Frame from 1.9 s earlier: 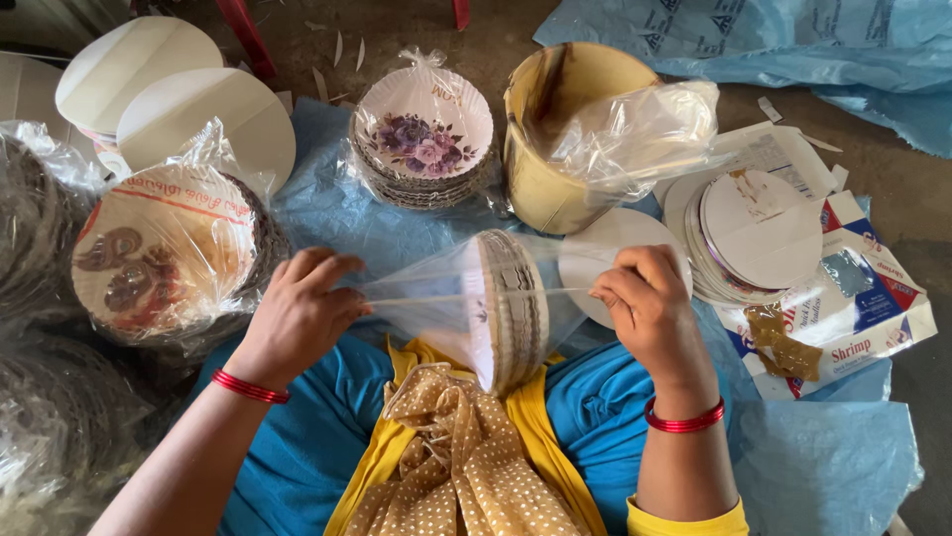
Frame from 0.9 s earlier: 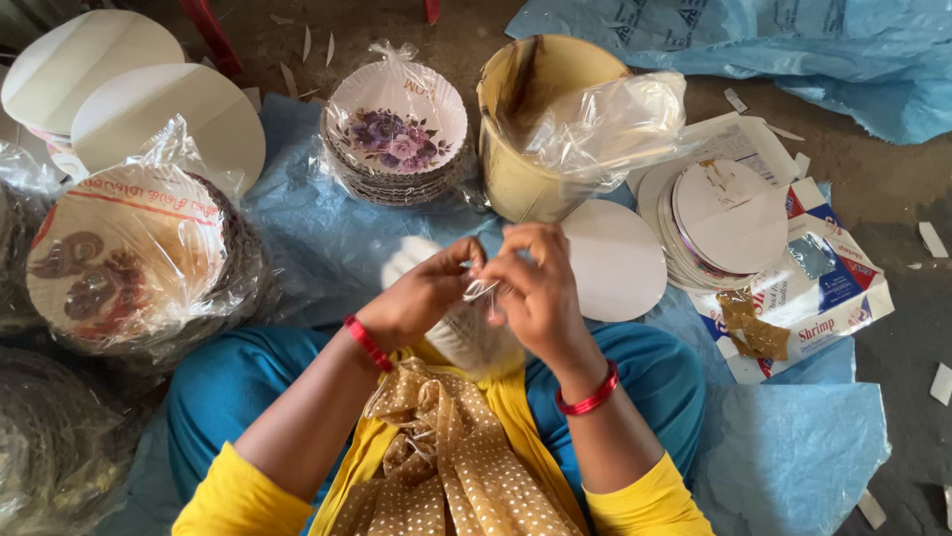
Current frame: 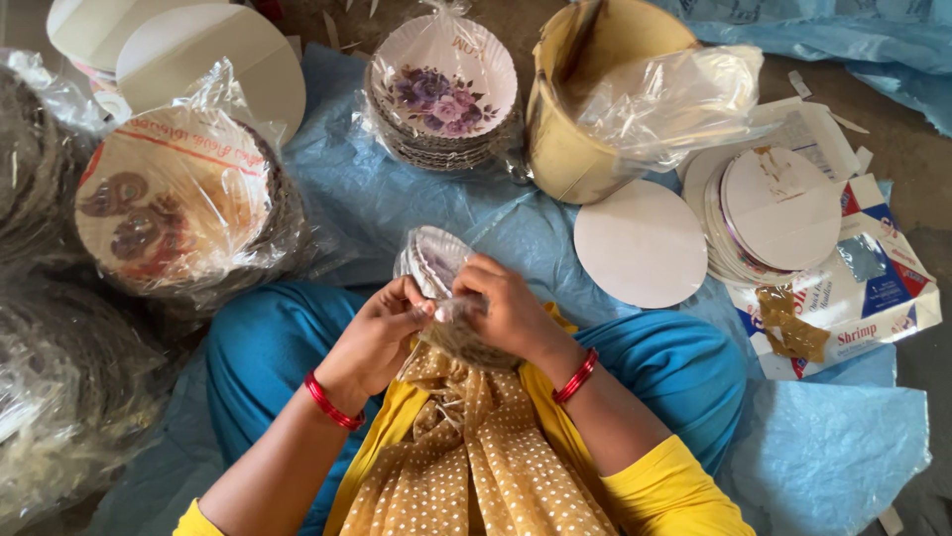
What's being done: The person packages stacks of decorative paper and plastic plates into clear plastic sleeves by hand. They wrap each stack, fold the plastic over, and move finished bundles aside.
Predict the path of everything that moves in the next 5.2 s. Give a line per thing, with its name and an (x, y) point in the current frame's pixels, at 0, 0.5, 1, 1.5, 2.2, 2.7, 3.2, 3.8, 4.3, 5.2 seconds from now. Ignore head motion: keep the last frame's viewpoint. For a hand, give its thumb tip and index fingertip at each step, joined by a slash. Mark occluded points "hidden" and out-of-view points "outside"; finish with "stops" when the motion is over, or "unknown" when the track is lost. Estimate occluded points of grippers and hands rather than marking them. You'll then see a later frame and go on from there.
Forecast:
bagged stack of floral paper plates: (454, 298) (440, 298) (444, 295) (449, 299) (455, 305) (463, 276) (485, 277) (489, 278) (486, 280) (390, 94)
left hand: (430, 311)/(422, 305) (423, 336)/(417, 334) (364, 328)/(364, 325) (430, 347)/(435, 348) (432, 354)/(437, 361) (446, 257)/(453, 260) (474, 253)/(474, 250) (475, 258)/(481, 256) (456, 247)/(462, 239) (344, 182)/(336, 168)
right hand: (456, 307)/(456, 288) (450, 324)/(451, 318) (461, 307)/(463, 314) (419, 334)/(425, 330) (433, 348)/(413, 304) (505, 228)/(485, 212) (482, 253)/(487, 245) (492, 251)/(495, 241) (493, 229)/(493, 237) (589, 204)/(587, 197)

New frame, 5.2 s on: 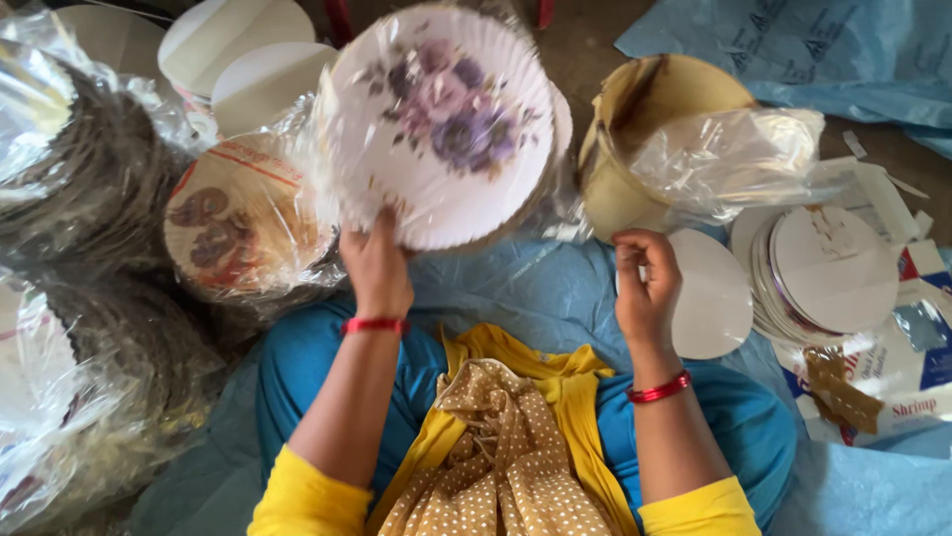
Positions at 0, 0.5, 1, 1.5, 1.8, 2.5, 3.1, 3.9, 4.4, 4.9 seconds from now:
bagged stack of floral paper plates: (439, 127) (503, 85) stops
clear plastic sleeve: hidden hidden (652, 147) (632, 206) (635, 213) (588, 216) (534, 261) (522, 257) (604, 262) (532, 262)
left hand: (391, 206)/(384, 192) (488, 317)/(485, 307) (505, 290)/(509, 284) (543, 273)/(554, 265) (568, 277)/(556, 281) (556, 287)/(562, 287) (412, 228)/(418, 220) (497, 280)/(511, 274) (445, 255)/(451, 246) (493, 287)/(500, 284)
right hand: (624, 246)/(622, 239) (648, 237)/(660, 223) (623, 242)/(613, 241) (577, 280)/(569, 274) (585, 283)/(587, 271) (635, 205)/(635, 195) (646, 168)/(650, 172) (560, 292)/(559, 265) (760, 236)/(754, 242) (516, 306)/(571, 218)

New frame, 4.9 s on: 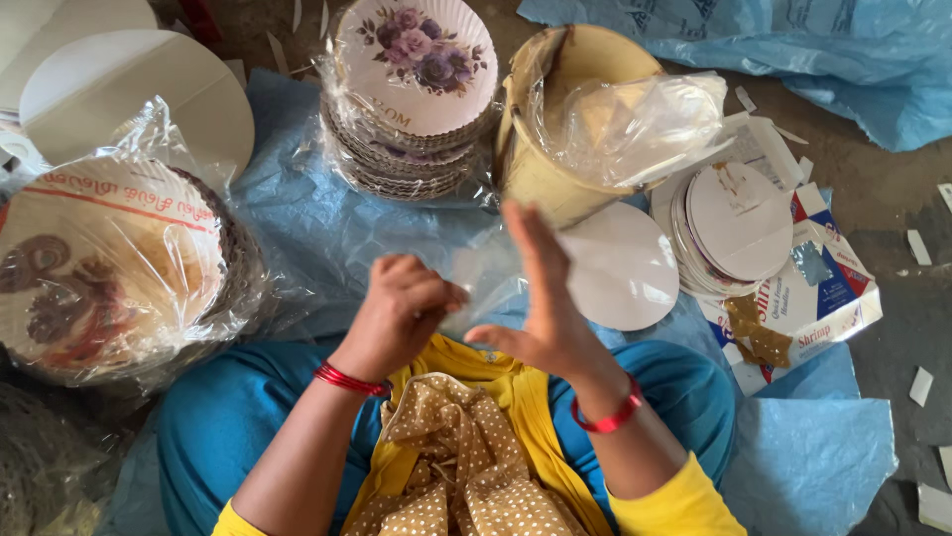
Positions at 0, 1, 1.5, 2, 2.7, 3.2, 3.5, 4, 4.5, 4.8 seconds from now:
clear plastic sleeve: (483, 275) (528, 280) (515, 270) (458, 244) (508, 256) (500, 282) (496, 293) (520, 282) (531, 275) (549, 232)
left hand: (445, 309)/(452, 305) (454, 316)/(458, 315) (475, 302)/(444, 314) (454, 291)/(455, 309) (415, 278)/(399, 285) (457, 291)/(472, 281) (457, 296)/(435, 262) (447, 288)/(472, 287) (473, 350)/(514, 295) (533, 436)/(599, 400)
right hand: (476, 332)/(523, 229) (582, 266)/(580, 262) (568, 255)/(597, 228) (464, 312)/(482, 308) (617, 217)/(620, 215) (533, 253)/(532, 249) (556, 258)/(555, 252) (612, 239)/(610, 235) (502, 305)/(486, 282) (550, 233)/(559, 181)

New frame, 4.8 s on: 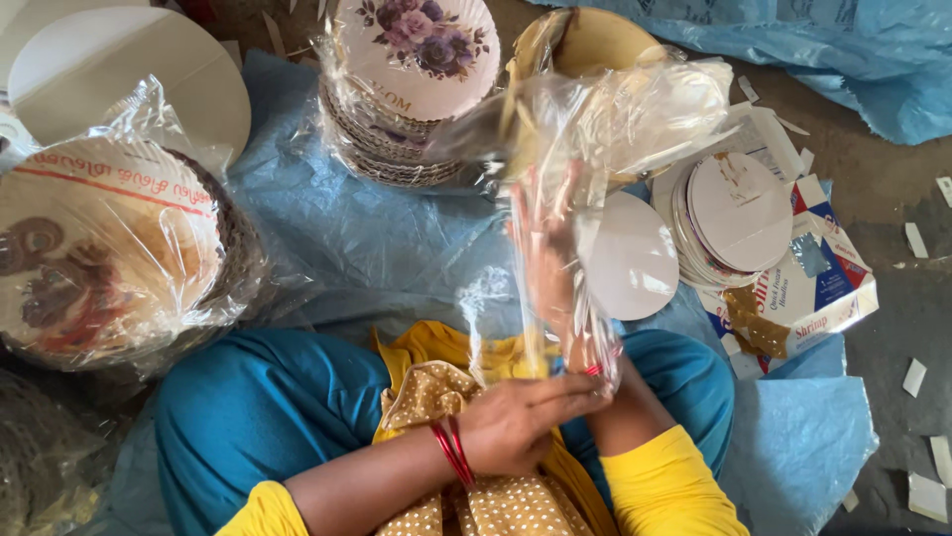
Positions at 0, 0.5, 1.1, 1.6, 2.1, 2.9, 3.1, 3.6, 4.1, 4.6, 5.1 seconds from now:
clear plastic sleeve: (553, 223) (622, 284) (655, 269) (562, 311) (569, 299) (546, 308) (566, 311) (596, 341) (468, 223) (495, 275) (584, 187)
left hand: (534, 428)/(602, 393) (526, 361)/(524, 328) (493, 294)/(485, 305) (490, 311)/(482, 315) (517, 330)/(511, 329) (466, 290)/(443, 286) (468, 316)/(462, 321) (454, 280)/(432, 232) (259, 216)/(271, 222) (463, 312)/(450, 293) (362, 235)/(370, 233)
right hand: (555, 225)/(564, 172) (677, 209)/(589, 154) (822, 252)/(716, 157) (463, 306)/(468, 232) (485, 269)/(491, 205) (462, 299)/(469, 238) (520, 231)/(540, 182) (584, 290)/(480, 252) (634, 204)/(586, 198) (522, 286)/(515, 257) (629, 252)/(628, 257)

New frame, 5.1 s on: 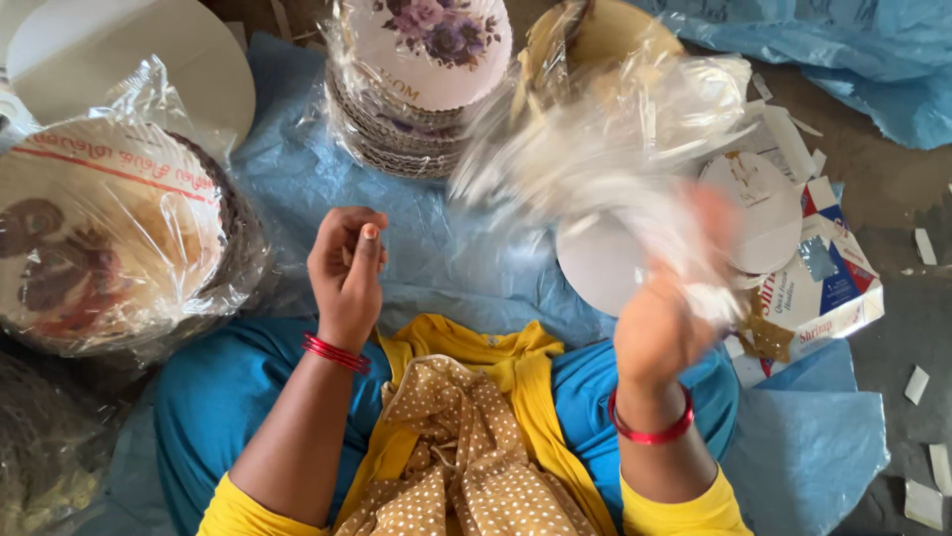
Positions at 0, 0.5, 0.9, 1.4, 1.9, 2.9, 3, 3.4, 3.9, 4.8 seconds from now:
clear plastic sleeve: (595, 186) (542, 245) (536, 260) (521, 222) (515, 210) (510, 264) (495, 249) (502, 278) (513, 274) (516, 274)
left hand: (370, 227)/(379, 226) (368, 221)/(378, 217) (468, 323)/(454, 234) (422, 246)/(424, 247) (435, 250)/(444, 232) (455, 280)/(452, 272) (428, 270)/(429, 264) (450, 297)/(468, 271) (534, 393)/(562, 372) (515, 371)/(539, 350)
right hand: (637, 253)/(636, 259) (519, 303)/(501, 280) (652, 240)/(626, 243) (660, 208)/(696, 182) (449, 288)/(481, 248) (519, 304)/(530, 284) (538, 277)/(540, 266) (503, 314)/(489, 298) (486, 286)/(493, 234) (506, 261)/(509, 215)

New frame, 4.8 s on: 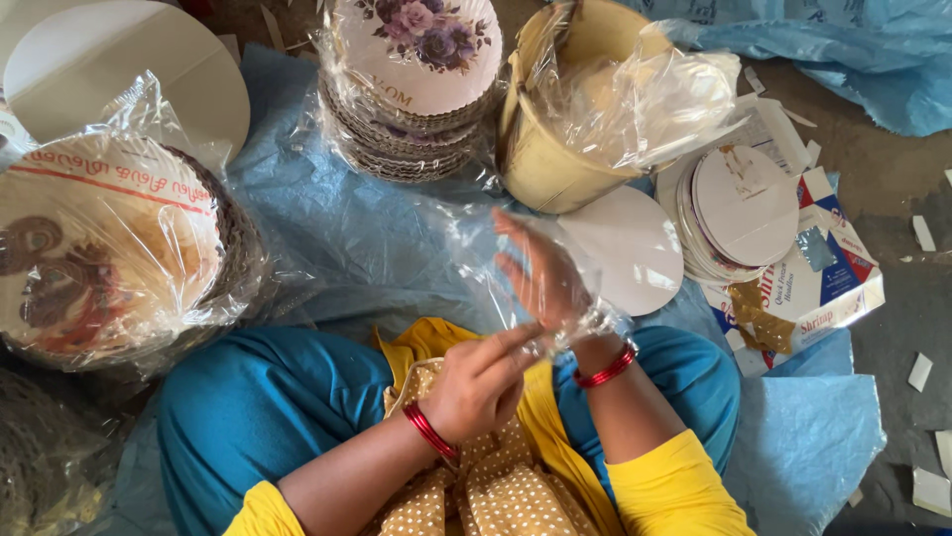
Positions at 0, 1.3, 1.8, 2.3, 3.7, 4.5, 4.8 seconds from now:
clear plastic sleeve: (513, 275) (489, 289) (454, 293) (521, 171) (484, 261) (488, 274) (481, 272)
left hand: (516, 371)/(538, 350) (504, 313)/(506, 293) (434, 270)/(425, 249) (452, 288)/(460, 264) (488, 335)/(517, 306) (483, 342)/(510, 302) (513, 362)/(536, 356)
right hand: (503, 263)/(505, 217) (495, 294)/(495, 264) (502, 260)/(533, 212) (486, 265)/(481, 224) (487, 312)/(476, 269) (475, 312)/(469, 268) (483, 316)/(474, 252)

